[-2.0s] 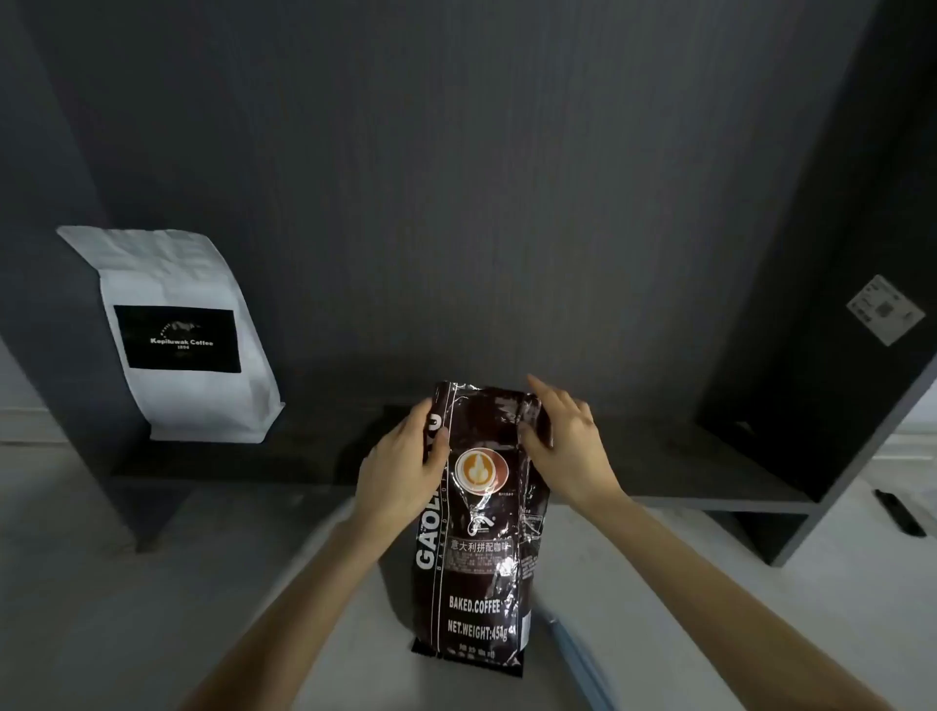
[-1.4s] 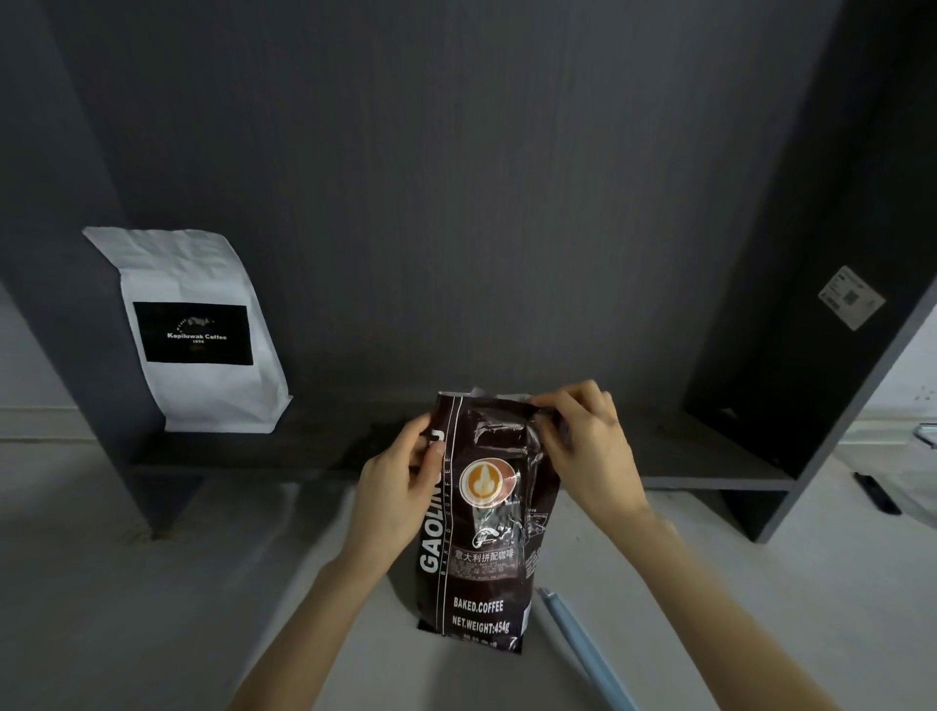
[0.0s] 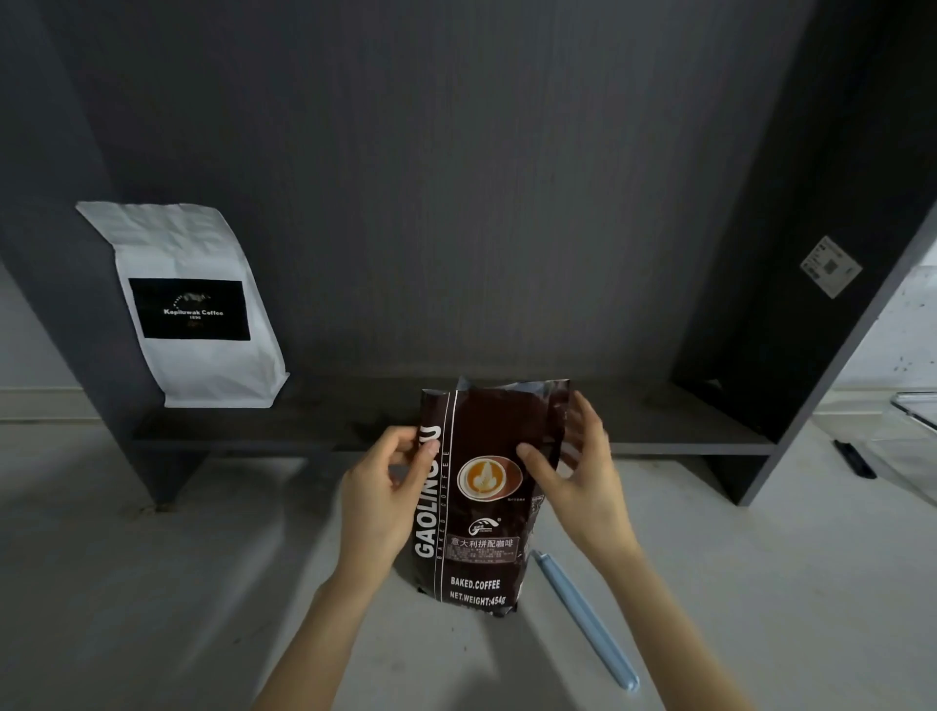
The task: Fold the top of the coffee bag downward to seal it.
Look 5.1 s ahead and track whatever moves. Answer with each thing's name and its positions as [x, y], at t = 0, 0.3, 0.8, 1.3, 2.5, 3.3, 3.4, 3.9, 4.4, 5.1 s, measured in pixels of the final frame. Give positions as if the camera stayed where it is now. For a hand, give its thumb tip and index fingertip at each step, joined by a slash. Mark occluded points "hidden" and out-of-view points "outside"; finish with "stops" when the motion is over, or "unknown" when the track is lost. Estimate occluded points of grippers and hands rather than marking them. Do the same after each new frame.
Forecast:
dark brown coffee bag: [482, 500] [482, 501] [486, 501] [488, 509] [479, 543] stops
left hand: [434, 443]/[434, 441] [438, 446]/[434, 456] [437, 451]/[443, 449] [447, 450]/[435, 431] [417, 477]/[442, 475] [445, 499]/[447, 461] [442, 496]/[447, 465] [434, 501]/[430, 478] [431, 504]/[421, 485] [438, 507]/[437, 480]
right hand: [518, 447]/[565, 390] [519, 460]/[550, 418] [539, 461]/[531, 456] [539, 464]/[531, 463] [547, 492]/[531, 486] [521, 513]/[523, 477] [519, 519]/[524, 479] [523, 519]/[533, 505] [525, 516]/[534, 515] [548, 512]/[534, 498]

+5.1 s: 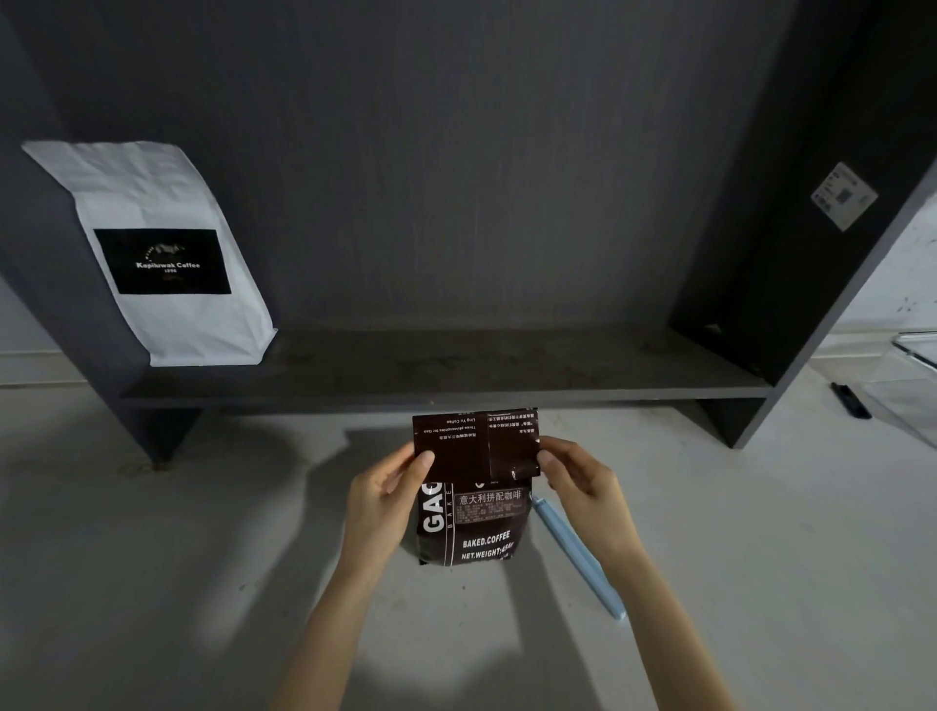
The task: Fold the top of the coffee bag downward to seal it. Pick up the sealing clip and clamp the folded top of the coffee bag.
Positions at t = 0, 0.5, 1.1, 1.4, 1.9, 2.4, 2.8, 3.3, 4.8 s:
dark brown coffee bag: [474, 488] [468, 472] [461, 446] [460, 444] [459, 448] [453, 439] stops
light blue sealing clip: [580, 557] [575, 544] [562, 531] [559, 527] [557, 486] [504, 506] [487, 488] [466, 498] [508, 351]
left hand: [432, 456]/[431, 430] [426, 432]/[421, 414] [422, 400]/[406, 384] [421, 404]/[404, 383] [406, 394]/[394, 370] [472, 452]/[482, 440] [450, 446]/[470, 441] [423, 448]/[450, 441] [358, 362]/[374, 347]
right hand: [543, 458]/[529, 444] [556, 526]/[554, 501] [563, 524]/[556, 508] [563, 525]/[554, 507] [563, 493]/[550, 472] [501, 492]/[482, 473] [490, 507]/[471, 468] [470, 514]/[447, 468] [575, 386]/[562, 374]

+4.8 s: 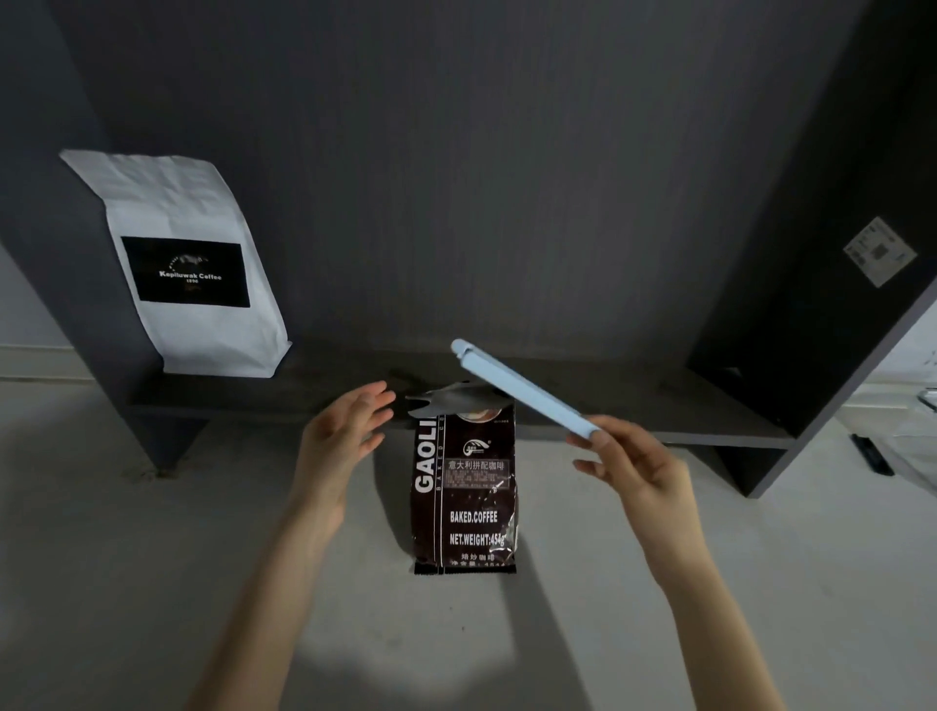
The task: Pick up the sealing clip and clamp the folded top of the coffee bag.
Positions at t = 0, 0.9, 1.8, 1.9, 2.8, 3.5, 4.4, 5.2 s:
dark brown coffee bag: [464, 479] [468, 478] [476, 522] [475, 525] [473, 529] [470, 535] [472, 543] [474, 535]
light blue sealing clip: [527, 393] [541, 388] [483, 456] [482, 457] [476, 468] [474, 474] [471, 480] [472, 471]
left hand: [372, 388]/[389, 374] [432, 406]/[436, 381] [436, 474]/[445, 461] [436, 474]/[446, 463] [435, 480]/[443, 461] [425, 472]/[430, 456] [420, 472]/[422, 479] [428, 491]/[432, 466]
right hand: [594, 431]/[581, 419] [595, 417]/[584, 406] [550, 466]/[546, 450] [547, 467]/[542, 450] [542, 473]/[541, 460] [542, 477]/[539, 465] [544, 483]/[540, 473] [545, 494]/[545, 459]

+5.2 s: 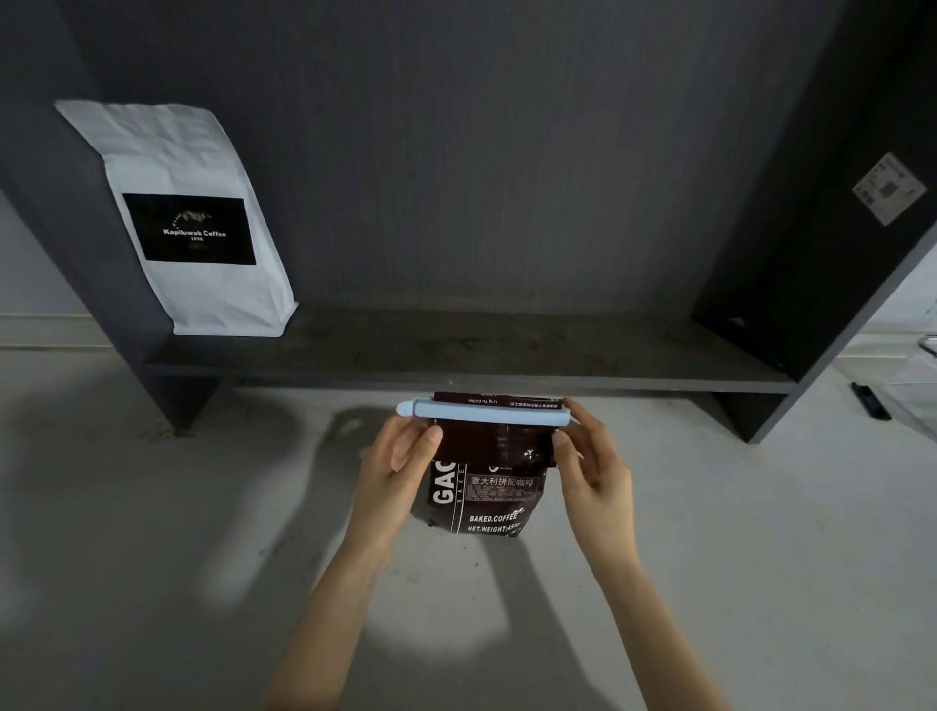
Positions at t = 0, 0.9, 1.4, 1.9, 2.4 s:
dark brown coffee bag: [490, 465] [477, 443] [401, 301] [346, 257] [352, 259]
light blue sealing clip: [485, 413] [468, 379] [385, 225] [327, 187] [334, 186]
left hand: [442, 433]/[445, 410] [441, 465]/[423, 404] [352, 317]/[329, 256] [304, 261]/[288, 225] [310, 261]/[297, 241]
right hand: [555, 433]/[555, 400] [533, 464]/[522, 431] [453, 317]/[447, 285] [392, 265]/[391, 244] [395, 270]/[395, 249]

